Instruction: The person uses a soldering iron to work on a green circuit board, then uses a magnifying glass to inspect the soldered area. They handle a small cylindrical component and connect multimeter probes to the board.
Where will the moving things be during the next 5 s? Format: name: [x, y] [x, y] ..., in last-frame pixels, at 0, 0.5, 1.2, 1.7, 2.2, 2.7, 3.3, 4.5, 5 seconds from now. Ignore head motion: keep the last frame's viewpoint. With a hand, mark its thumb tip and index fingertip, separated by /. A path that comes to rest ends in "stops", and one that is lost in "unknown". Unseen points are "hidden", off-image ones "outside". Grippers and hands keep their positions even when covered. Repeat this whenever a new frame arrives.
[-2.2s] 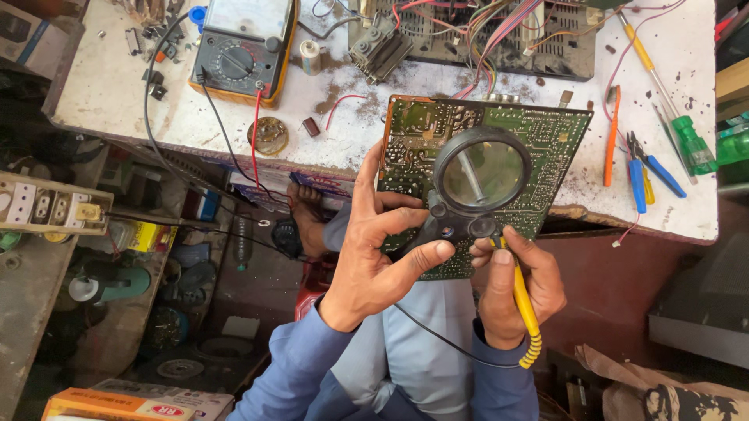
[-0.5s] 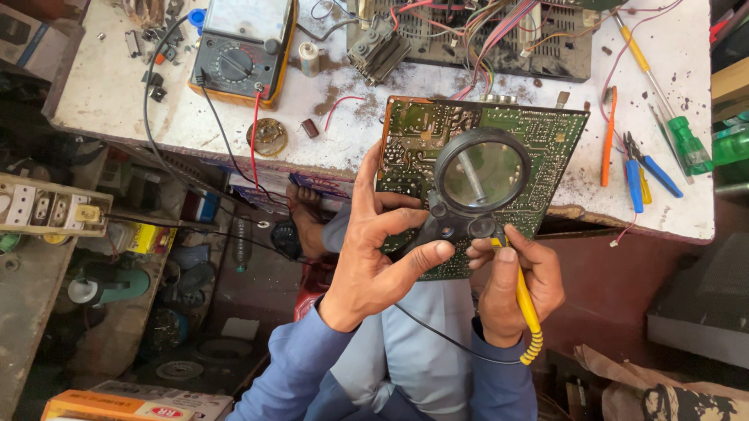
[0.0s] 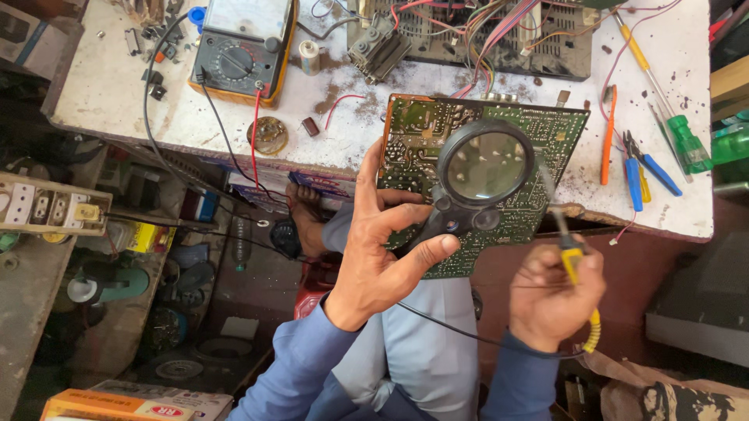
green and brown circuit board: [475, 181] [475, 181] [475, 181] [475, 181] [475, 181] [475, 181] [475, 181] [475, 181] [452, 196]
black magnifying glass: [474, 184] [480, 184] [480, 186] [281, 244] [79, 325] [13, 282] outside hidden hidden
yellow soldering iron: [572, 257] [593, 257] [542, 258] [383, 302] [236, 300] [145, 284] [46, 82] [94, 81] [94, 81]
left hand: [454, 247]/[437, 215] [459, 246]/[440, 214] [462, 247]/[444, 213] [315, 308]/[307, 256] [118, 366]/[105, 353] [145, 300]/[93, 274] [57, 107]/outside outside [322, 227]/[321, 204]
right hand: [594, 262]/[576, 247] [614, 265]/[594, 256] [556, 253]/[548, 235] [365, 298]/[371, 281] [222, 303]/[223, 272] [145, 296]/[119, 249] [169, 257]/[146, 207] [440, 279]/[439, 269] [515, 241]/[554, 224]

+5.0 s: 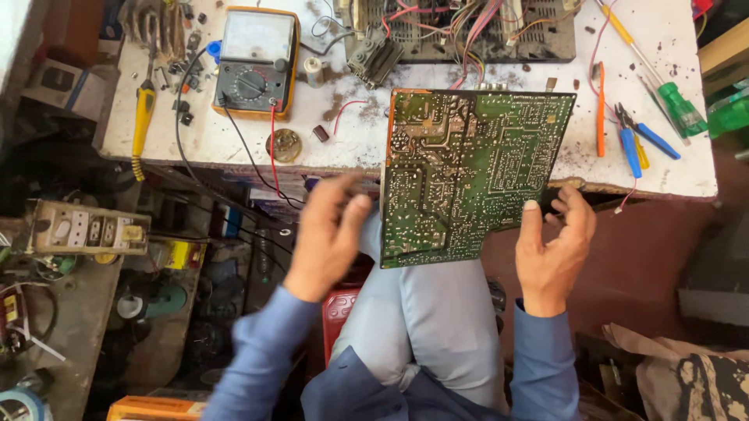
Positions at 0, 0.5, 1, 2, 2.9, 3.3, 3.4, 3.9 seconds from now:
green and brown circuit board: [470, 172] [464, 181] [448, 213] [428, 203] stops
red multimeter probe: hidden hidden hidden hidden hidden [314, 305] [326, 313] [429, 317]
black multimeter probe: hidden hidden hidden hidden hidden [299, 309] [308, 311] [415, 271]
left hand: [356, 199]/[354, 181] [412, 230]/[408, 202] [520, 295]/[490, 240] [402, 227]/[390, 207] [294, 240]/[291, 238] [284, 298]/[296, 292] [292, 303]/[306, 297] [427, 271]/[434, 221]
right hand: [532, 206]/[567, 187] [507, 226]/[524, 202] [526, 239]/[499, 223] [552, 207]/[537, 202] [521, 257]/[508, 256] [321, 324]/[320, 294] [333, 326]/[331, 309] [418, 296]/[424, 276]

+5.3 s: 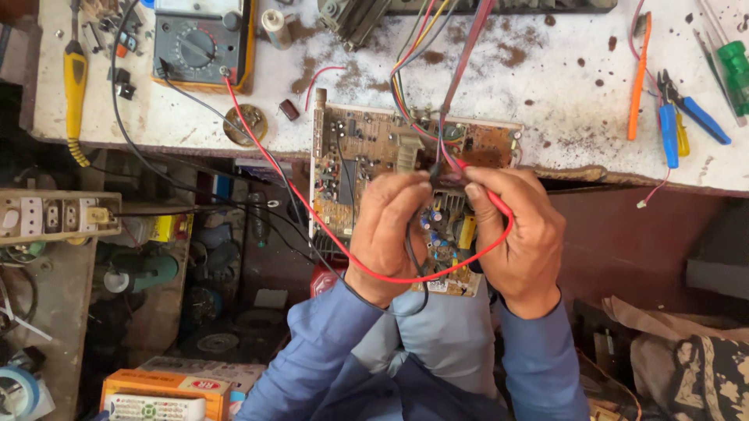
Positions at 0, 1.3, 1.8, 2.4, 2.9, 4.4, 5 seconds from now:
red multimeter probe: [477, 185] [523, 184] [475, 173] [476, 172] [471, 169] stops
black multimeter probe: [426, 189] [445, 176] [445, 176] [448, 174] [442, 177] [445, 170] [445, 177]
left hand: [417, 209]/[421, 191] [438, 193]/[449, 170] [436, 200]/[449, 173] [442, 200]/[453, 177] [429, 197]/[442, 176] [432, 190]/[446, 169] [433, 196]/[447, 170]
right hand: [474, 185]/[479, 171] [519, 202]/[530, 183] [480, 186]/[480, 169] [480, 183]/[482, 171] [468, 171]/[468, 164] [467, 168]/[469, 162] [467, 178]/[468, 166]

